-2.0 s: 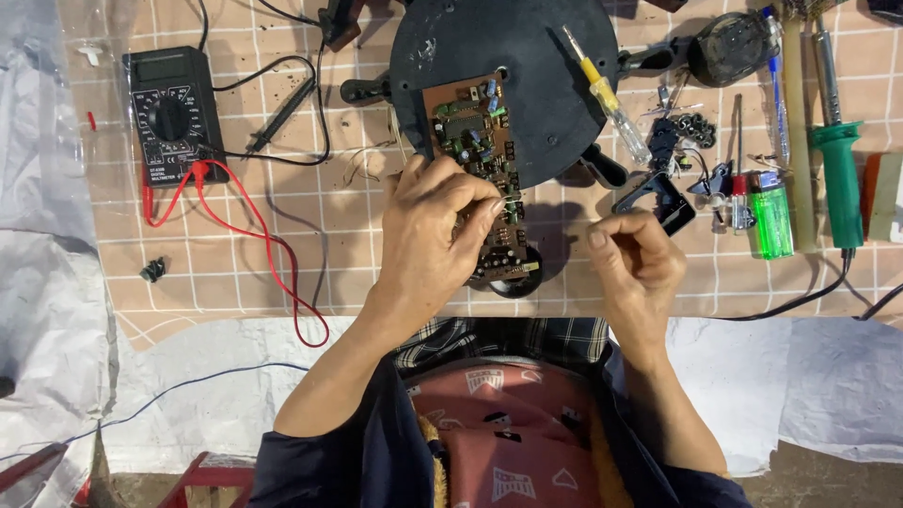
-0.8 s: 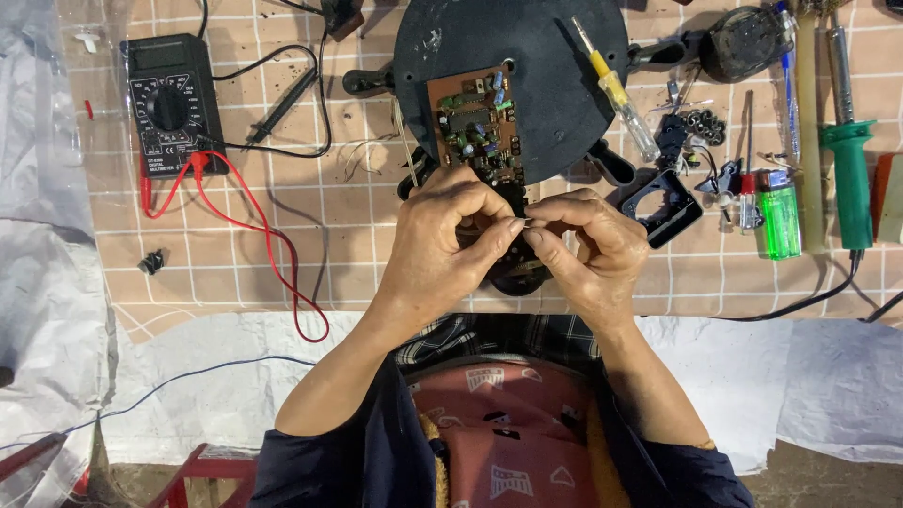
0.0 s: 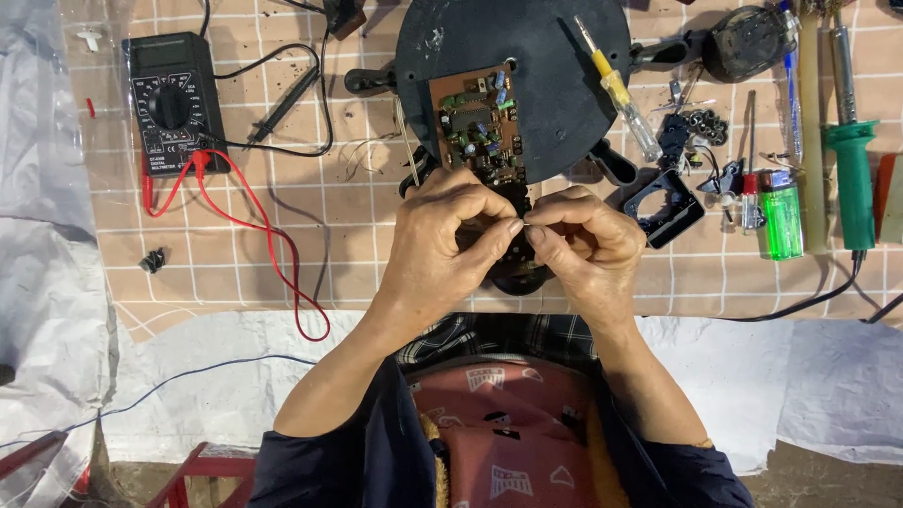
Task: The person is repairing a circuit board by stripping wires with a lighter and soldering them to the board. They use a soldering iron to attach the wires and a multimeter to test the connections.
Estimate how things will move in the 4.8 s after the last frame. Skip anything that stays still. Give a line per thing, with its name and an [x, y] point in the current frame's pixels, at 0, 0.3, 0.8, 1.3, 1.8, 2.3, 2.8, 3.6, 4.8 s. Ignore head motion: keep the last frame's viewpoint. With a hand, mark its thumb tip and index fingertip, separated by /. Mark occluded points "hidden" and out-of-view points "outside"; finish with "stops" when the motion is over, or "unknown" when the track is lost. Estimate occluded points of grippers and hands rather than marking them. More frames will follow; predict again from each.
thin whitish wire: [413, 169] [409, 148] [403, 133] [402, 131] [401, 130] [400, 131] [399, 131] [410, 141] [402, 133]
left hand: [520, 219]/[517, 229] [500, 205]/[498, 213] [501, 200]/[494, 210] [500, 201]/[493, 212] [496, 203]/[487, 212] [501, 205]/[492, 214] [505, 204]/[492, 219] [507, 205]/[500, 211] [500, 199]/[492, 208]
right hand: [527, 226]/[534, 216] [598, 207]/[594, 199] [604, 214]/[598, 208] [600, 216]/[593, 210] [592, 224]/[586, 217] [524, 262]/[542, 233] stops

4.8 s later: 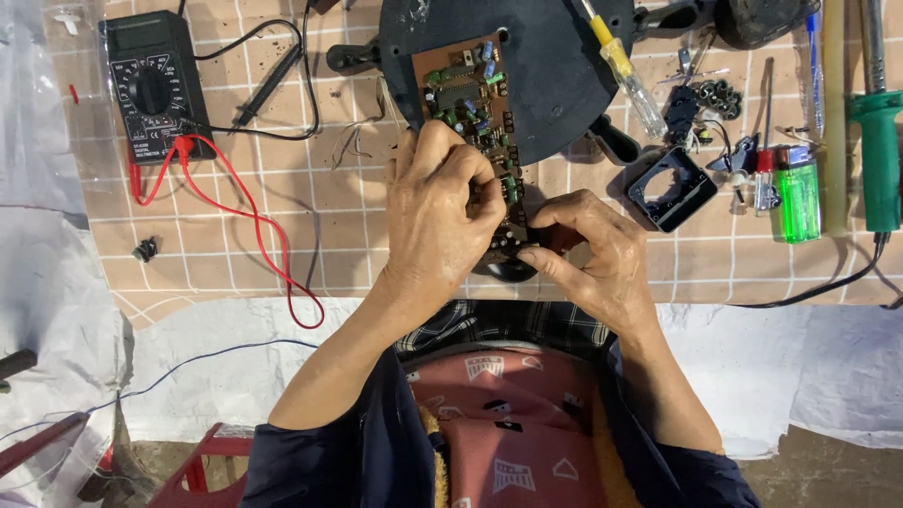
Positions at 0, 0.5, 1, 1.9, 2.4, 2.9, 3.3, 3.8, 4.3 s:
brown circuit board: [476, 144] [471, 144] [468, 144] [468, 147] [469, 149] [455, 128] [493, 90] [489, 97] [489, 97]
thin whitish wire: [384, 113] [388, 112] [387, 112] [395, 141] [384, 112] [375, 123] [372, 111] [392, 142] [393, 147]
left hand: [490, 183]/[480, 192] [479, 185]/[476, 192] [475, 182]/[472, 194] [480, 187]/[484, 173] [473, 159]/[477, 137] [466, 180]/[471, 170] [501, 119]/[501, 107] [539, 170]/[537, 137] [546, 195]/[540, 205]
right hand: [518, 243]/[537, 216] [520, 245]/[535, 218] [522, 242]/[532, 233] [519, 243]/[530, 231] [507, 241]/[517, 238] [511, 247]/[525, 239] [511, 209]/[533, 203] [573, 199]/[574, 186] [567, 207]/[572, 212]

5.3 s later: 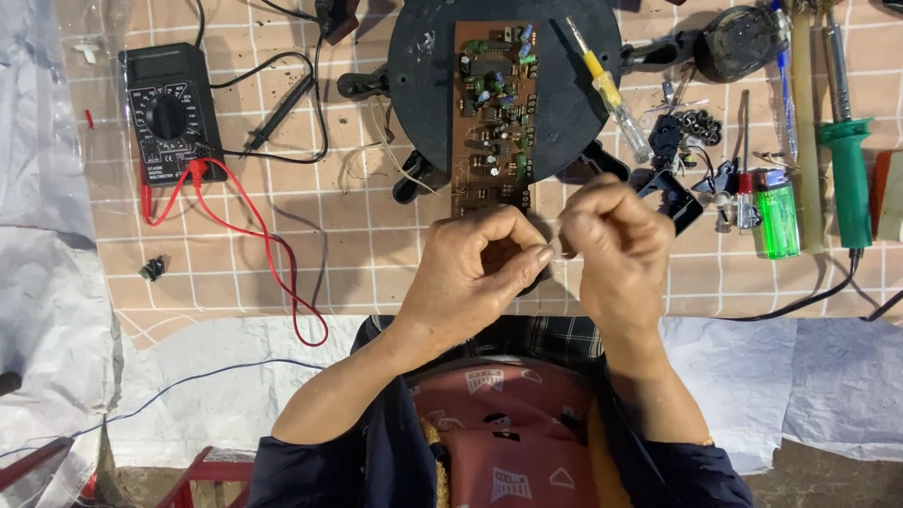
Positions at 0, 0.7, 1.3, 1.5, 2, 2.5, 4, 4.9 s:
thin whitish wire: [415, 181] [404, 175] [390, 137] [389, 135] [391, 132] [393, 133] [397, 137] [399, 144]
left hand: [552, 251]/[538, 263] [512, 211]/[511, 224] [505, 165]/[497, 177] [505, 164]/[496, 179] [510, 168]/[497, 188] [514, 168]/[505, 185] [504, 166]/[501, 173] [503, 164]/[494, 172]
right hand: [574, 216]/[574, 228] [565, 224]/[563, 230] [556, 209]/[559, 209] [530, 223]/[542, 214] [517, 227]/[535, 216] [519, 225]/[537, 216] [523, 229]/[537, 222] [526, 227]/[536, 225]

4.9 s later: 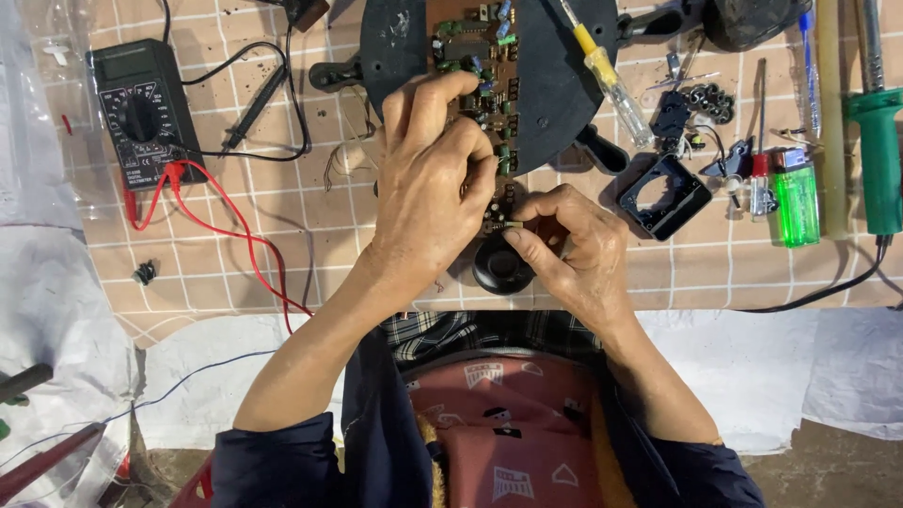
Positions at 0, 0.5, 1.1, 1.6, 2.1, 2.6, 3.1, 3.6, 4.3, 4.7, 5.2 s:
thin whitish wire: [367, 141] [361, 139] [356, 141] [380, 175] [359, 126] [332, 163] [331, 160] [361, 133] [393, 183] [383, 182] [350, 137]
left hand: [483, 156]/[471, 167] [472, 156]/[466, 164] [470, 154]/[465, 167] [512, 175]/[502, 189] [478, 152]/[466, 165] [476, 143]/[456, 154] [481, 142]/[463, 160] [494, 174]/[482, 185] [528, 220]/[518, 225] [505, 220]/[497, 231] [480, 177]/[476, 162]
right hand: [508, 225]/[521, 221] [510, 226]/[520, 218] [509, 227]/[520, 219] [534, 191]/[535, 195] [537, 195]/[542, 201] [520, 211]/[524, 208] [514, 216]/[522, 216] [547, 205]/[547, 204] [543, 215]/[546, 218] [528, 216]/[528, 221] [584, 196]/[576, 207]

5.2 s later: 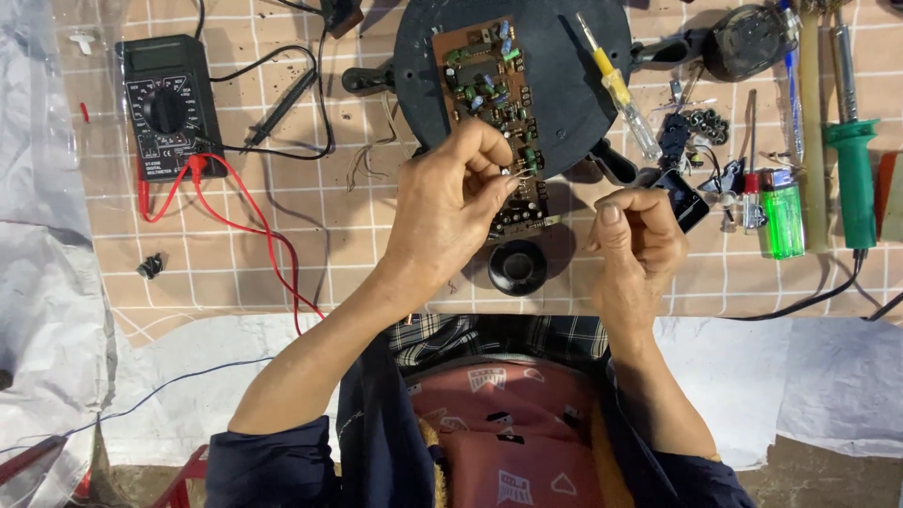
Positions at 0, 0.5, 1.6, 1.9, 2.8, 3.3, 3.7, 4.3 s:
brown circuit board: [497, 124] [497, 124] [497, 124] [492, 143] [502, 278] [498, 281] [498, 287] [494, 292]
thin whitish wire: [394, 134] [406, 127] [546, 262] [460, 209] [497, 233] [504, 229] stops
left hand: [511, 178]/[511, 163] [517, 168]/[513, 134] [502, 110]/[464, 45] [511, 124]/outside [452, 303]/[406, 310] [453, 325]/[392, 326] [457, 340]/[389, 339] [458, 350]/[380, 359]
right hand: [606, 200]/[596, 211] [552, 226]/[574, 203] [592, 231]/[585, 229] [574, 250]/[565, 247] [582, 289]/[619, 290] [583, 289]/[617, 294] [578, 288]/[611, 292] [573, 285]/[594, 272]

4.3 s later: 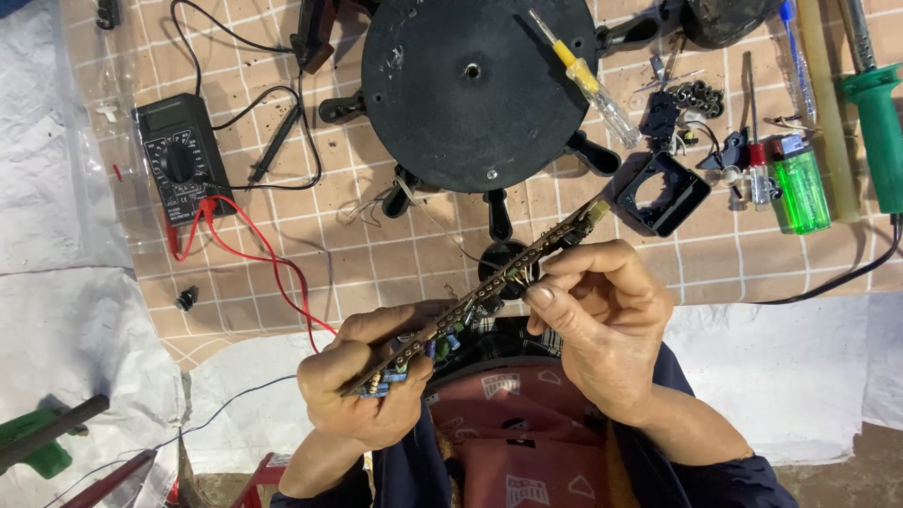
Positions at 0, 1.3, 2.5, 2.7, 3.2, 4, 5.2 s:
brown circuit board: [476, 302] [483, 308] [490, 307] [492, 308] [495, 307] [494, 298] [440, 181]
left hand: [431, 365]/[358, 378] [428, 369]/[408, 343] [442, 375]/[407, 381] [438, 372]/[414, 367] [411, 375]/[445, 330] [435, 356]/[419, 362] [415, 122]/[388, 113]
right hand: [534, 293]/[554, 278] [537, 286]/[568, 289] [539, 277]/[547, 274] [538, 278]/[549, 278] [553, 274]/[545, 294] [561, 254]/[531, 274] [678, 237]/[666, 235]

